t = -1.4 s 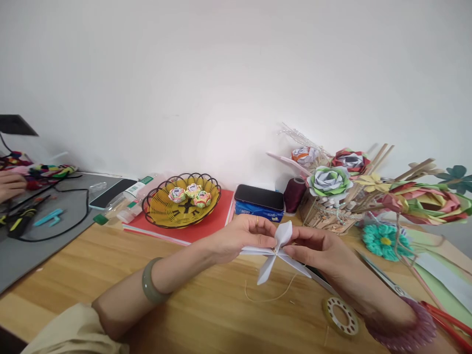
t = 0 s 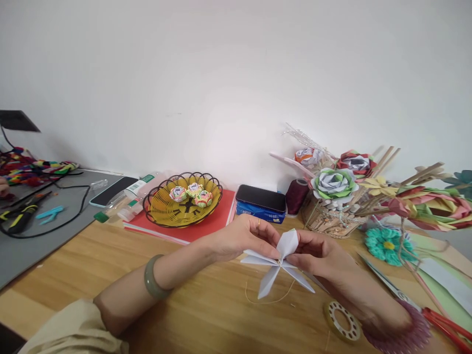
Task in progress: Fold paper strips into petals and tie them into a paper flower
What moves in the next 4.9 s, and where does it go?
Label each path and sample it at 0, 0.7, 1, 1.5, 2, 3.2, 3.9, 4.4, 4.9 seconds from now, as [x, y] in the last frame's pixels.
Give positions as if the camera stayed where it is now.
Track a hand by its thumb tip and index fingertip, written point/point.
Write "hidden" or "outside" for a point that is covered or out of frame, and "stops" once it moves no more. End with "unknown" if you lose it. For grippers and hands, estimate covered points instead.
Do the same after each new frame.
folded paper petal bundle tied with thread: [280, 264] [280, 255] [280, 254] [281, 257] [280, 247] [275, 224] [277, 238] [274, 245] [270, 233]
left hand: [283, 259]/[281, 246] [287, 253]/[277, 241] [291, 253]/[278, 240] [287, 254]/[275, 242] [282, 240]/[276, 239] [278, 230]/[281, 224] [279, 226]/[287, 231] [272, 221]/[276, 236] [266, 215]/[268, 231]
right hand: [281, 256]/[275, 248] [281, 249]/[282, 246] [281, 249]/[284, 246] [280, 250]/[282, 250] [283, 239]/[283, 241] [289, 230]/[290, 249] [281, 240]/[276, 257] [283, 251]/[283, 275] [290, 246]/[288, 244]

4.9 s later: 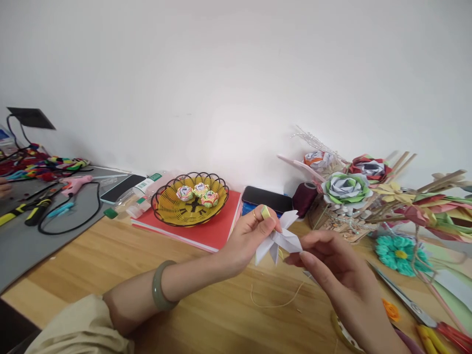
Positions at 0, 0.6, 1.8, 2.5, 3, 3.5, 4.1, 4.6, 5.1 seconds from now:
folded paper petal bundle tied with thread: [280, 237] [283, 243] [295, 247] [296, 246] [295, 244] [296, 248] [298, 249] [297, 249] [298, 261]
left hand: [276, 218]/[277, 234] [276, 228]/[282, 238] [290, 246]/[300, 238] [292, 252]/[295, 253] [294, 257]/[297, 258] [291, 260]/[296, 265] [289, 263]/[298, 267] [286, 265]/[298, 268] [294, 258]/[295, 263]
right hand: [300, 251]/[297, 249] [296, 247]/[294, 254] [306, 252]/[299, 240] [313, 261]/[305, 256] [326, 285]/[318, 264] unknown

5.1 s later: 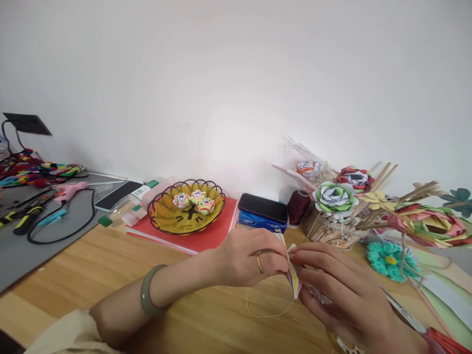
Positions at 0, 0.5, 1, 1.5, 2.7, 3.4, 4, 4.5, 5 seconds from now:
folded paper petal bundle tied with thread: [291, 267] [297, 285] [295, 277] [286, 280] [287, 276] [285, 278] [286, 281] [285, 283] [286, 279]
left hand: [287, 265]/[288, 270] [295, 290]/[287, 283] [291, 284]/[288, 286] [292, 268]/[285, 256] [297, 259]/[286, 257] [293, 266]/[284, 259] [289, 275]/[283, 258] [290, 278]/[277, 260] [292, 271]/[279, 260]
right hand: [302, 276]/[294, 281] [304, 292]/[306, 303] [305, 287]/[302, 295] [291, 262]/[300, 268] [290, 258]/[288, 264] [285, 269]/[290, 274] [286, 271]/[287, 271] [285, 276]/[296, 281] [291, 269]/[296, 278]

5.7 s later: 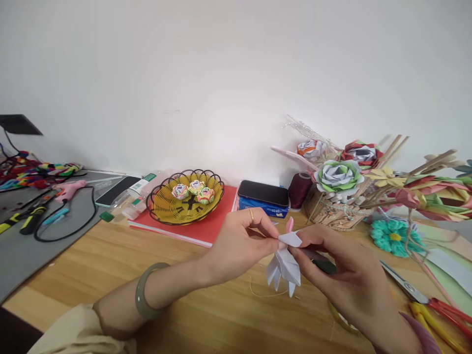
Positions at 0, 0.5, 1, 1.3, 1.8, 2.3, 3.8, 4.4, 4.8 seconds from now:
folded paper petal bundle tied with thread: [285, 256] [290, 254] [274, 220] [280, 230] [275, 231] [276, 231] [275, 228] [290, 248] [285, 247]
left hand: [289, 243]/[276, 239] [280, 229]/[288, 216] [281, 225]/[277, 219] [285, 230]/[281, 226] [272, 219]/[278, 228] [268, 221]/[267, 226] [261, 210]/[265, 224] [281, 222]/[279, 233] [284, 228]/[291, 222]
right hand: [291, 250]/[291, 249] [301, 249]/[296, 254] [297, 236]/[296, 240] [290, 232]/[289, 245] [278, 234]/[282, 253] [280, 244]/[290, 269] [280, 244]/[290, 271] [288, 229]/[286, 232] [290, 231]/[288, 237]

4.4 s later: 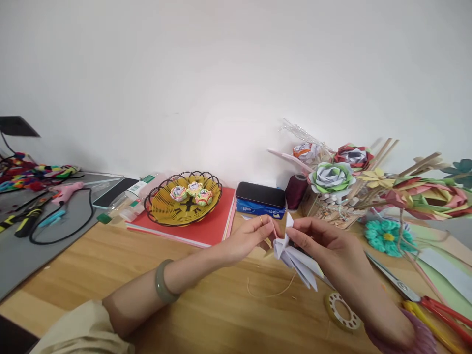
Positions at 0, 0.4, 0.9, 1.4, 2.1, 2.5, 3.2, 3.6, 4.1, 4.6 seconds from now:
folded paper petal bundle tied with thread: [286, 248] [281, 247] [280, 234] [277, 233] [281, 237] [279, 237] [284, 246] [281, 255] [279, 255] [280, 258]
left hand: [277, 223]/[276, 234] [280, 228]/[287, 222] [280, 234]/[283, 225] [274, 231]/[279, 224] [280, 235]/[277, 228] [285, 236]/[280, 231] [286, 246]/[277, 243] [287, 253]/[274, 240] [283, 250]/[274, 238] [284, 256]/[277, 243]
right hand: [284, 229]/[282, 232] [286, 231]/[284, 237] [291, 241]/[284, 230] [288, 248]/[281, 223] [292, 241]/[286, 242] [289, 237]/[285, 237] [294, 247]/[286, 251] [285, 246]/[285, 248] [279, 239]/[283, 242] [279, 247]/[286, 250]

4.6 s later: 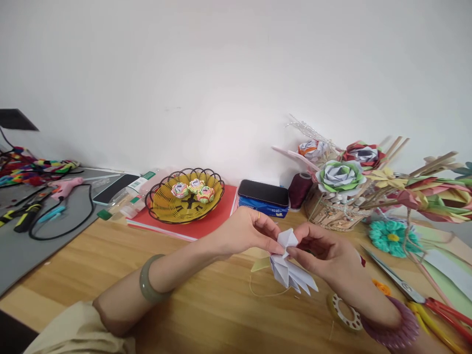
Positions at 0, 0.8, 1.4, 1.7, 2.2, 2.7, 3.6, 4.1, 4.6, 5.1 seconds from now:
folded paper petal bundle tied with thread: [285, 259] [281, 251] [283, 246] [285, 240] [288, 241] [285, 223] [284, 228] [281, 236] [280, 231] [285, 221]
left hand: [291, 256]/[282, 243] [286, 246]/[279, 239] [282, 241]/[278, 237] [275, 236]/[279, 239] [283, 225]/[290, 226] [281, 225]/[275, 224] [284, 235]/[280, 230] [279, 228]/[274, 225] [274, 221]/[269, 220] [272, 218]/[259, 214]
right hand: [285, 247]/[291, 250] [284, 243]/[289, 246] [292, 241]/[287, 244] [296, 242]/[290, 240] [305, 244]/[297, 239] [310, 227]/[307, 220] [291, 229]/[293, 243] [293, 227]/[302, 245] [295, 230]/[305, 248] [320, 214]/[314, 211]

